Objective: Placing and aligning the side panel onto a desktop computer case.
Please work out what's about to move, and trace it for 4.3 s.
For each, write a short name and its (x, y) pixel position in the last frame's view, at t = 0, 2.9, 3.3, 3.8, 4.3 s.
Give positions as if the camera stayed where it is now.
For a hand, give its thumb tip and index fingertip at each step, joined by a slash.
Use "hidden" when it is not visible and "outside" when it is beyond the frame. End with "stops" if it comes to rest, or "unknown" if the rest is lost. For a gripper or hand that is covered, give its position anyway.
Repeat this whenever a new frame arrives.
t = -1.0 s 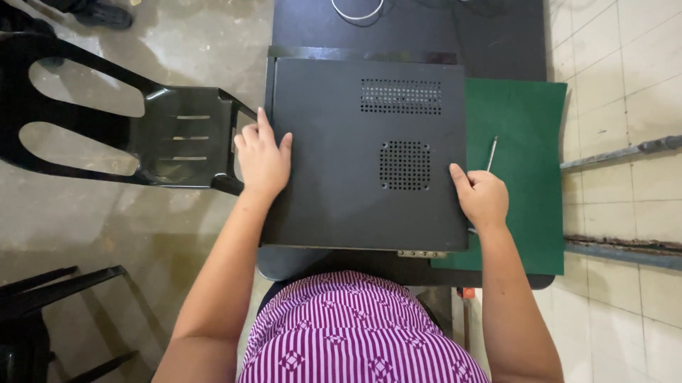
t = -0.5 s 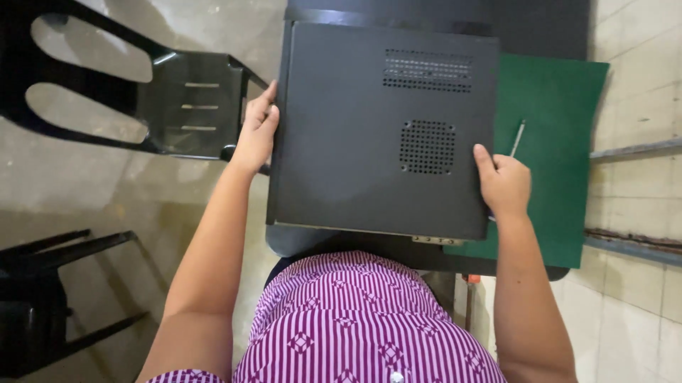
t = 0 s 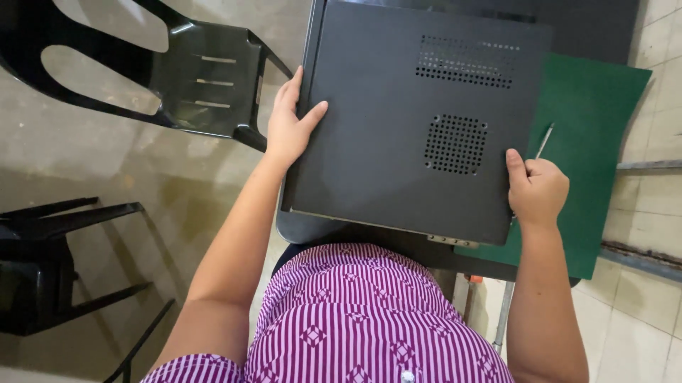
black vented side panel: (416, 117) (385, 97) (368, 102) (370, 104) (392, 115)
black desktop computer case: (411, 117) (385, 96) (371, 102) (374, 106) (397, 119)
left hand: (323, 104)/(298, 68) (312, 170)/(319, 162) (283, 151)/(292, 141) (272, 101)/(285, 96) (299, 60)/(317, 71)
right hand: (514, 152)/(529, 192) (470, 24)/(478, 23) (471, 56)/(477, 75) (487, 109)/(510, 140) (502, 150)/(515, 186)

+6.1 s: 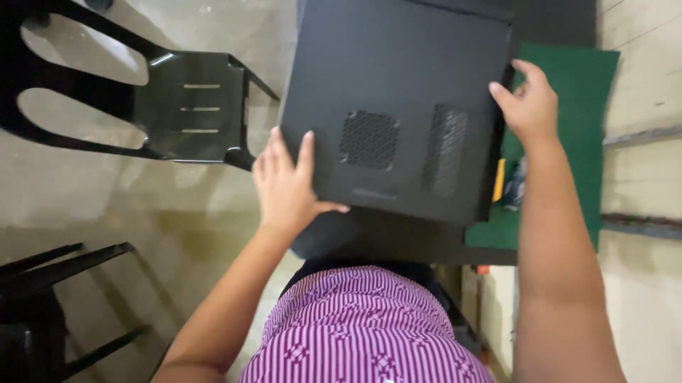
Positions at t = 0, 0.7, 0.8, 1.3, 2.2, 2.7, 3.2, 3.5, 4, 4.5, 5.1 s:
black vented side panel: (400, 101) (421, 83) (418, 81) (416, 69) (409, 78) (407, 87) (408, 89) (410, 88) (411, 91) (402, 93) (409, 100)
left hand: (346, 215)/(308, 134) (369, 201)/(336, 140) (363, 196)/(329, 134) (348, 188)/(310, 115) (307, 96)/(293, 72) (305, 110)/(283, 80) (305, 109)/(284, 78) (306, 110)/(285, 79) (302, 114)/(283, 86) (303, 116)/(280, 87) (305, 126)/(283, 97)
right hand: (495, 87)/(515, 64) (502, 66)/(510, 51) (497, 75)/(506, 58) (493, 67)/(499, 77) (499, 80)/(507, 96) (488, 95)/(493, 110) (492, 98)/(493, 114) (494, 96)/(497, 115) (492, 97)/(500, 112) (481, 102)/(495, 117) (489, 106)/(497, 124)

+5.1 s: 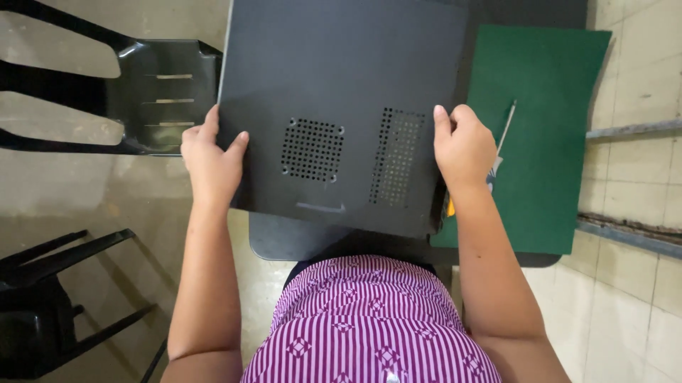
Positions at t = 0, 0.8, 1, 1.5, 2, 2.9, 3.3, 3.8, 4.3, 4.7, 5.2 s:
black vented side panel: (341, 112) (343, 114) (340, 113) (329, 109) (323, 112) (316, 108) (309, 115) (313, 148) (305, 139) (294, 143) (305, 137)
left hand: (242, 137)/(215, 108) (258, 134)/(222, 113) (254, 131)/(226, 108) (340, 230)/(324, 188) (335, 231)/(323, 188) (325, 229)/(303, 201) (235, 205)/(228, 216) (215, 201)/(209, 200) (244, 189)/(256, 177) (269, 215)/(258, 190) (263, 201)/(257, 187)
right hand: (438, 111)/(449, 129) (443, 111)/(451, 134) (438, 110)/(449, 131) (352, 4)/outside outside/(400, 3) (383, 4)/outside (441, 122)/(469, 138) (435, 167)/(457, 189) (455, 147)/(455, 155) (467, 144)/(467, 151) (443, 154)/(441, 167)

